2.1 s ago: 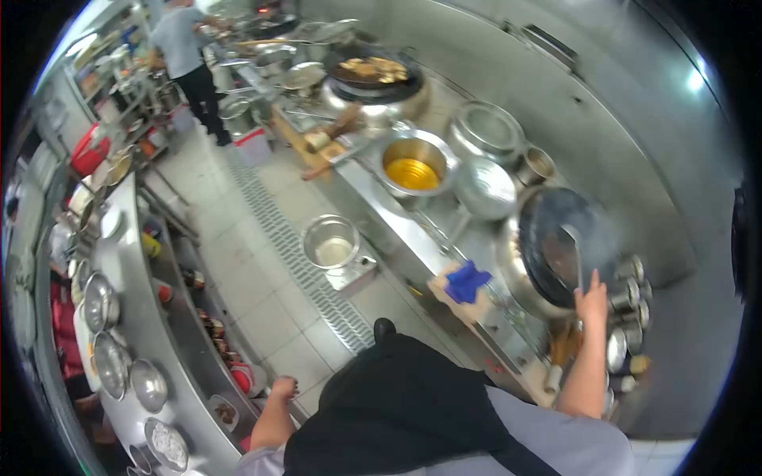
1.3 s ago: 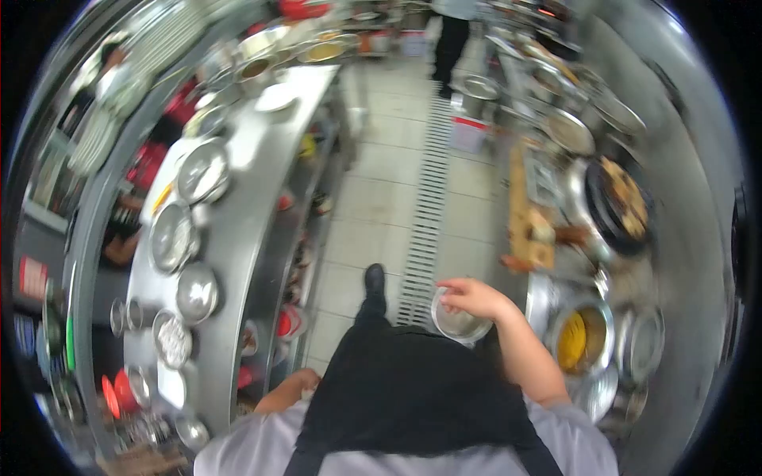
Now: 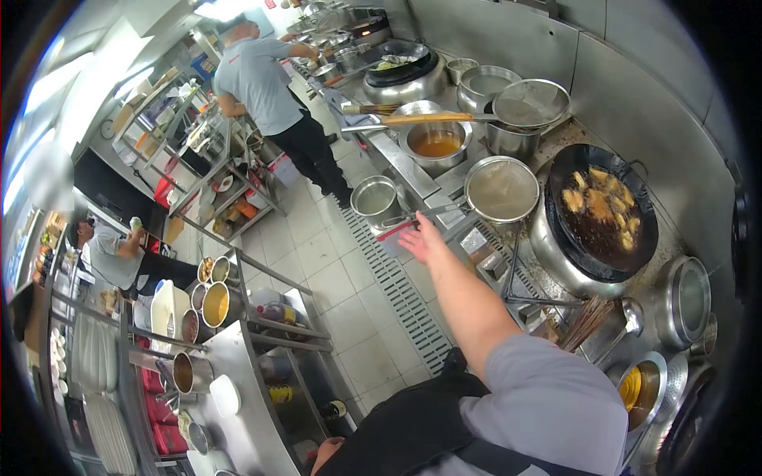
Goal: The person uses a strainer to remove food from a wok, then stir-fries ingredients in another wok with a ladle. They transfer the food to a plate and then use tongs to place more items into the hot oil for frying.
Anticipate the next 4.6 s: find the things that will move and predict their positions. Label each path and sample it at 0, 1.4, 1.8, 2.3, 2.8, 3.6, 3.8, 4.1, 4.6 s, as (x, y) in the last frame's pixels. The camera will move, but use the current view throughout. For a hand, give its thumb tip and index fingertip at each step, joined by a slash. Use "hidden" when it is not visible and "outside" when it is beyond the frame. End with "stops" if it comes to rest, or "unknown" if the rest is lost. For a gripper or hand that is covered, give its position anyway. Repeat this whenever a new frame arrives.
mesh strainer with metal handle: (501, 189) (637, 220) (632, 217) (656, 230) hidden (710, 249) (640, 185) (619, 187) (637, 186)
batch of small golden fried pieces: (602, 202) (602, 202) (604, 201) (641, 214) hidden (585, 192) stops
left hand: (344, 443)/(343, 442) (402, 281)/(404, 284) (432, 231)/(439, 243) (444, 220)/(448, 242) (406, 279)/(397, 280) (390, 314)/(382, 312) (390, 309)/(385, 308) (371, 319)/(368, 318) (364, 302)/(364, 301)
right hand: (417, 212)/(414, 225) (623, 285)/(622, 284) (626, 298)/(625, 297) (639, 309)/(637, 316) unknown

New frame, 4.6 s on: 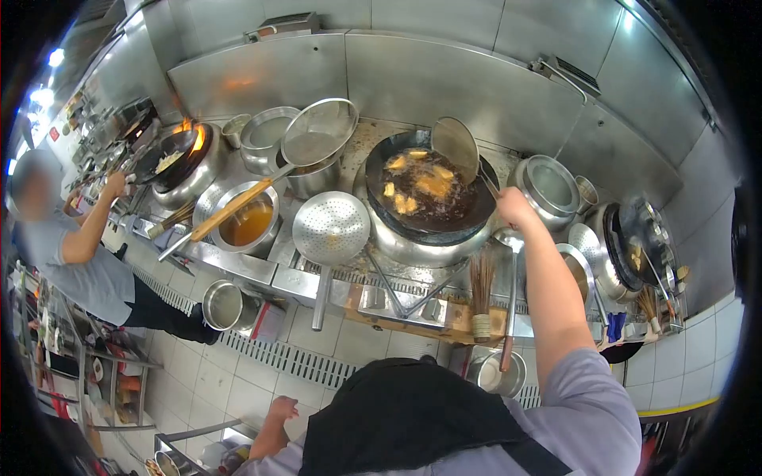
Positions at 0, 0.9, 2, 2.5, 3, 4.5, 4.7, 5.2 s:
mesh strainer with metal handle: (455, 150) (440, 182) (420, 192) (456, 169) (663, 220) (458, 162) (442, 178) (414, 189)
batch of small golden fried pieces: (411, 182) (415, 200) (405, 197) (441, 168) (650, 214) (634, 257) stops
large rectangular fried block: (433, 186) (433, 186) (433, 186) (433, 186) (433, 186) (433, 186) (412, 174) (417, 181)
left hand: (296, 405)/(296, 404) (300, 402)/(299, 403) (300, 388)/(300, 392) (303, 389)/(305, 390) (320, 375)/(314, 368) (314, 411)/(310, 410) (308, 425)/(309, 428) (297, 382)/(296, 380)
right hand: (503, 205)/(501, 209) (518, 256)/(512, 246) (471, 255)/(467, 256) (515, 251)/(507, 248) (653, 271)/(652, 274) (508, 225)/(506, 226) (488, 233)/(487, 234) (456, 254)/(449, 253)

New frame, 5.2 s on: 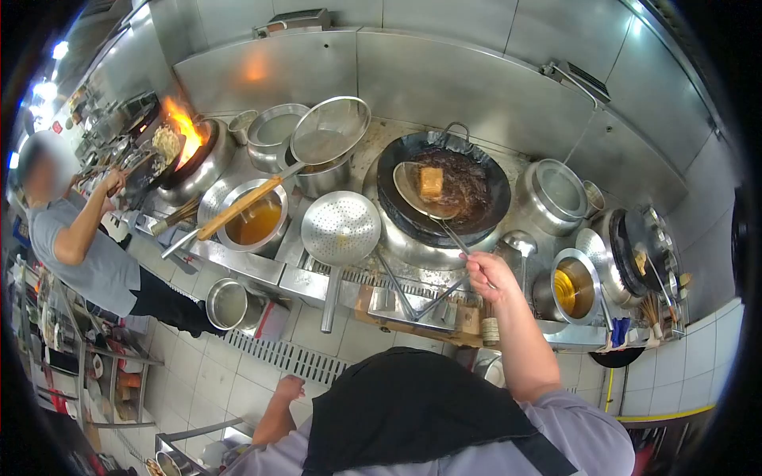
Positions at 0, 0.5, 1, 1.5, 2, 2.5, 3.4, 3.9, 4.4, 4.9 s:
mesh strainer with metal handle: (427, 190) (444, 194) (437, 181) (335, 226) (343, 238) stops
blue cloth: (618, 332) (618, 332) (618, 332) (618, 332) (618, 332) (618, 332) (623, 335) (618, 329) (643, 351) (642, 334)
large rectangular fried block: (431, 182) (452, 183) (445, 168) (336, 213) (346, 231) stops
left hand: (303, 383)/(302, 381) (298, 402)/(296, 404) (309, 374)/(305, 377) (324, 320)/(327, 323) (318, 345)/(330, 352) (429, 386)/(425, 389) (623, 346)/(615, 337) (624, 337)/(615, 332) (649, 354)/(639, 345) (645, 328)/(643, 331)
right hand: (471, 257)/(464, 257) (479, 285)/(476, 287) (474, 283)/(472, 284) (387, 311)/(388, 315) (396, 336)/(389, 339) (508, 434)/(511, 426) (599, 436)/(599, 431) (620, 387)/(619, 379) (613, 367)/(610, 355) (669, 314)/(672, 301)

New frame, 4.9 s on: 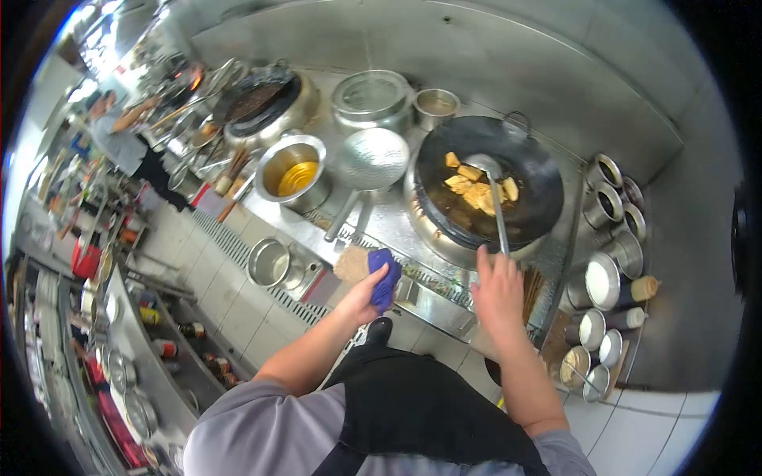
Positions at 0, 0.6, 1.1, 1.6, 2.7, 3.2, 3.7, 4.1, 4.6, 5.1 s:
steel ladle with wooden handle: (498, 217) (518, 233) (523, 297) (526, 256) (523, 248) (528, 218) (377, 70) (374, 55) (506, 153) (526, 253)
black stir-fry wok: (491, 182) (488, 182) (479, 201) (476, 211) (474, 204) (472, 173) (466, 161) (466, 161) (466, 161) (485, 176)
blue cloth: (383, 277) (446, 233) (446, 258) (425, 282) (423, 273) (410, 250) (292, 276) (284, 268) (358, 248) (444, 237)
batch of small golden fried pieces: (477, 188) (478, 196) (484, 195) (494, 158) (501, 148) (464, 169) (464, 169) (464, 169) (464, 169) (460, 191)
left hand: (383, 266)/(394, 277) (449, 218)/(459, 232) (459, 242)/(461, 246) (432, 276)/(433, 275) (434, 267)/(436, 264) (416, 229)/(423, 249) (289, 263)/(306, 274) (285, 258)/(298, 267) (360, 231)/(374, 253) (448, 213)/(457, 229)
right hand: (482, 281)/(485, 248) (543, 294)/(545, 265) (553, 368)/(564, 341) (545, 332)/(555, 306) (524, 326)/(539, 304) (489, 278)/(498, 261) (359, 71)/(361, 72) (358, 56)/(360, 58) (500, 173)/(499, 175) (530, 299)/(527, 293)

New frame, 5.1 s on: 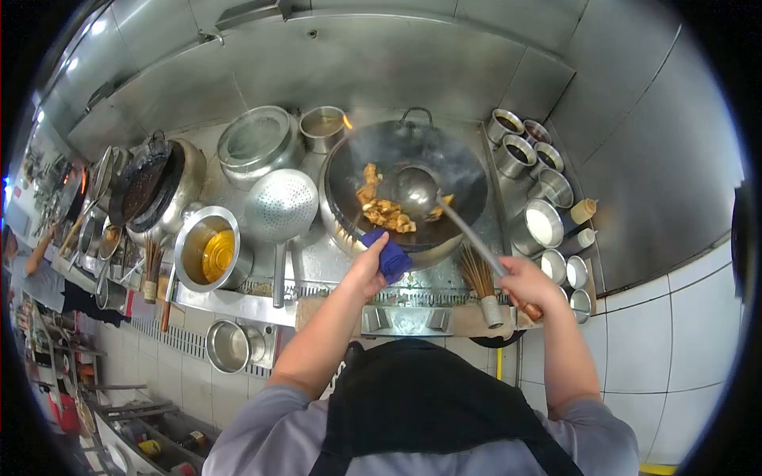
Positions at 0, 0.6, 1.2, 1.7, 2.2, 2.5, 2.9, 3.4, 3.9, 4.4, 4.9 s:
steel ladle with wooden handle: (468, 234) (457, 233) (474, 231) (456, 233) (451, 228) (463, 261) (459, 237) (497, 274) (464, 312) (412, 424) outside
black stir-fry wok: (407, 184) (407, 193) (410, 219) (405, 216) (405, 203) (406, 205) (402, 213) (403, 196) (417, 253) (340, 473) outside
blue cloth: (389, 256) (394, 255) (389, 313) (381, 308) (381, 288) (386, 278) (379, 306) (377, 283) (390, 331) (389, 469) outside
batch of small golden fried pieces: (387, 207) (410, 216) (411, 156) (412, 159) (409, 167) (401, 201) (404, 157) (393, 181) (384, 262) (313, 429) outside
left hand: (383, 232)/(396, 243) (398, 242)/(396, 244) (397, 299)/(395, 295) (388, 297)/(386, 297) (386, 276)/(386, 277) (391, 269)/(389, 269) (385, 294)/(384, 292) (384, 280)/(382, 271) (391, 317)/(394, 316) (384, 463)/(386, 463) outside
right hand: (497, 276)/(490, 272) (516, 294)/(507, 264) (521, 292)/(519, 260) (503, 294)/(499, 266) (494, 294)/(492, 265) (527, 327)/(520, 292) (504, 307)/(507, 281) (516, 307)/(510, 301) (522, 335)/(495, 334) (491, 395)/(461, 408) outside

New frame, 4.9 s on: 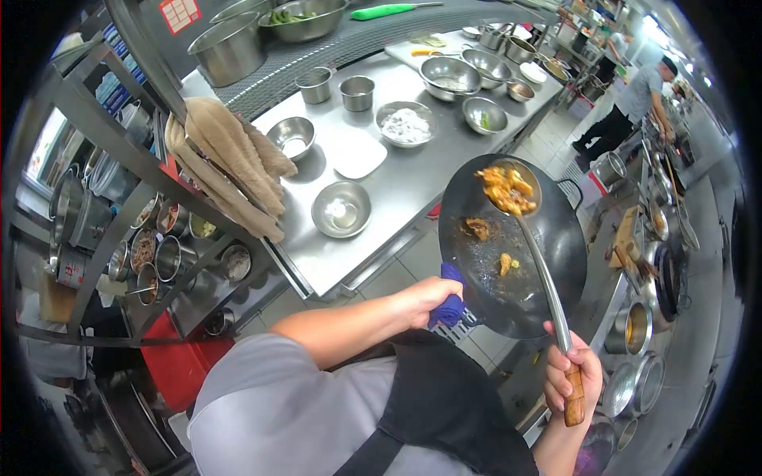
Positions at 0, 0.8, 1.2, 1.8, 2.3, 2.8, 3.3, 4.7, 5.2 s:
steel ladle with wooden handle: (543, 271) (381, 174) (384, 168) (399, 161) (559, 272) (552, 316) (548, 366) (530, 311) (494, 276)
black stir-fry wok: (513, 246) (465, 215) (468, 218) (472, 218) (520, 242) (543, 266) (520, 293) (511, 266) (477, 247)
blue cloth: (449, 297) (409, 276) (413, 277) (414, 272) (485, 270) (485, 313) (463, 315) (454, 306) (425, 277)
batch of small golden fried pieces: (507, 189) (357, 148) stops
left hand: (462, 294)/(462, 297) (427, 254)/(433, 259) (430, 256)/(440, 262) (433, 260)/(439, 266) (498, 262)/(493, 262) (493, 313)/(497, 303) (472, 316)/(471, 315) (459, 307)/(460, 304) (435, 277)/(433, 277)
right hand: (577, 347)/(554, 323) (404, 229)/(403, 219) (416, 232)/(420, 201) (421, 229)/(427, 202) (551, 350)/(552, 322) (537, 346)/(535, 344) (547, 391)/(546, 390) (528, 355)/(525, 347) (511, 329)/(499, 313)

